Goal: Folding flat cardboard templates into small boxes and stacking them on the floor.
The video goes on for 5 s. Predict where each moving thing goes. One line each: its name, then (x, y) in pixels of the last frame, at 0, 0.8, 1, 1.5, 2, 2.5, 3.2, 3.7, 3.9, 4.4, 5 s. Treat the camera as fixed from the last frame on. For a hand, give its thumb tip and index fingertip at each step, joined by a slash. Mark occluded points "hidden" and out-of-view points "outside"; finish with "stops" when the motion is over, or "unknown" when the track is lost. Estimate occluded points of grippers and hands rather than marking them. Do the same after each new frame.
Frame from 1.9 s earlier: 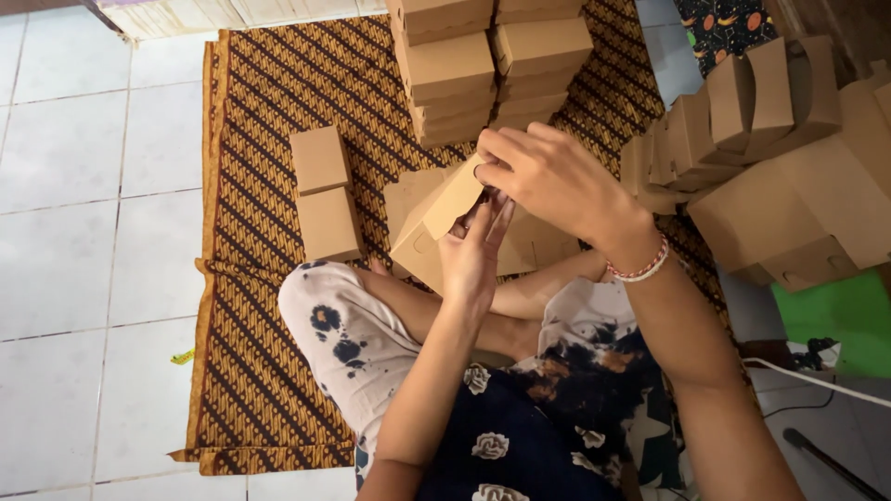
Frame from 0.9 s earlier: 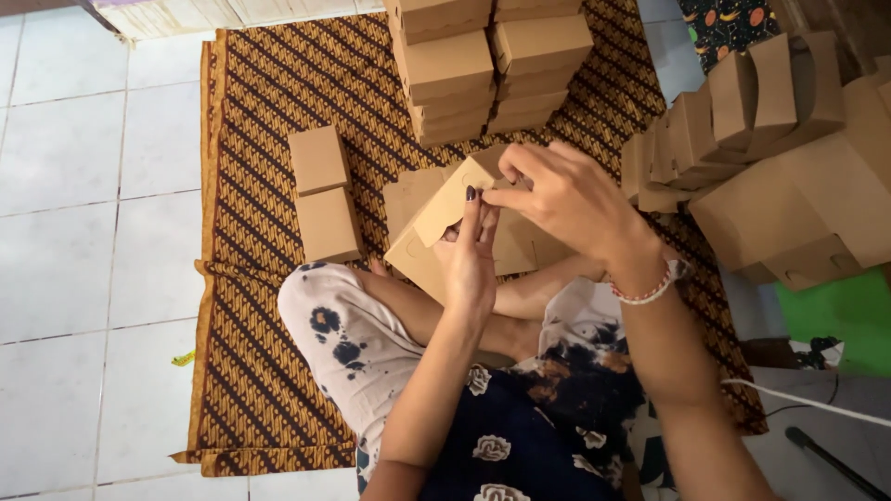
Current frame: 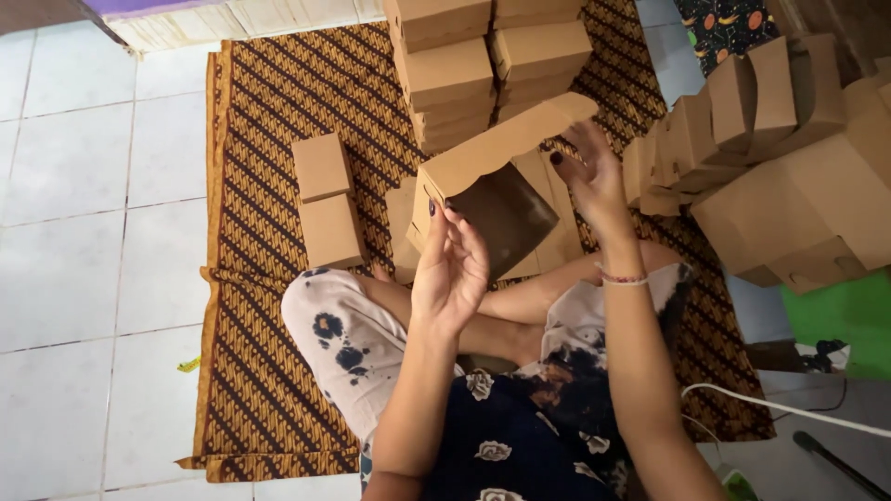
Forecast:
brown cardboard box with scalloped lid: (493, 192) (501, 204) (497, 210) (494, 221) (502, 221) (498, 227) (495, 232) (492, 224) (487, 226) (483, 226) (478, 229)
left hand: (436, 214)/(441, 205) (426, 215)/(428, 204) (421, 217)/(419, 205) (402, 218)/(406, 205) (473, 204)/(489, 196) (498, 208)/(505, 212) (516, 219)/(505, 225) (498, 213)/(496, 198) (501, 218)/(502, 197) (508, 223)/(508, 199) (512, 222)/(511, 201)
right hand: (557, 156)/(573, 114) (563, 137)/(563, 129) (568, 147)/(567, 141) (580, 156)/(578, 155) (553, 177)/(549, 180) (546, 188)/(538, 195) (553, 184)/(549, 186) (550, 191)/(551, 193) (545, 193)/(549, 193) (537, 196)/(542, 196) (539, 197)/(543, 197)

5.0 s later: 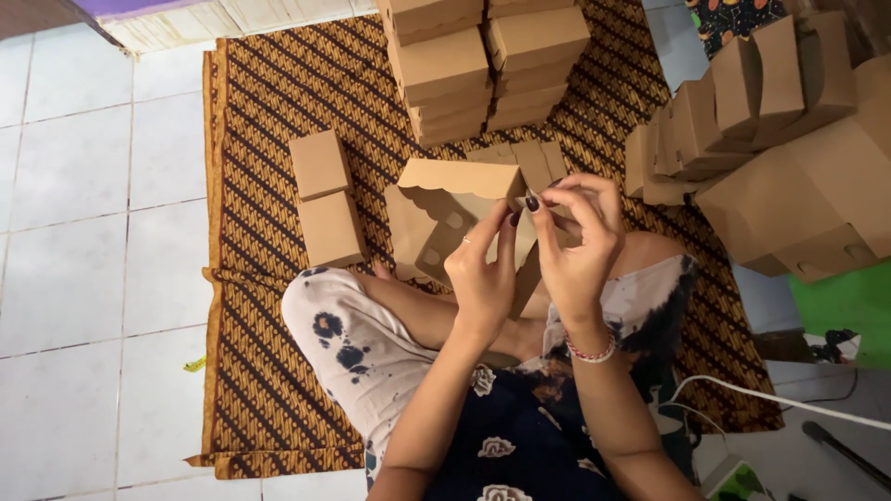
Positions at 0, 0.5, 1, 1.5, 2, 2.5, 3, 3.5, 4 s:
brown cardboard box with scalloped lid: (473, 228) (471, 226) (469, 222) (475, 225) (472, 212) (506, 198) (504, 196) (508, 198) (500, 208)
left hand: (508, 220)/(506, 199) (507, 218)/(505, 198) (504, 219)/(496, 196) (506, 224)/(497, 194) (529, 229)/(526, 194) (384, 222)/(363, 188) (435, 245)/(443, 227) (460, 254)/(443, 231) (448, 246)/(446, 230)
right hand: (534, 194)/(538, 194) (526, 196)/(530, 196) (529, 196)/(532, 196) (516, 201)/(515, 201) (524, 205)/(536, 195) (612, 174)/(620, 182) (611, 178)/(622, 184) (615, 181)/(625, 192) (599, 210)/(615, 230)

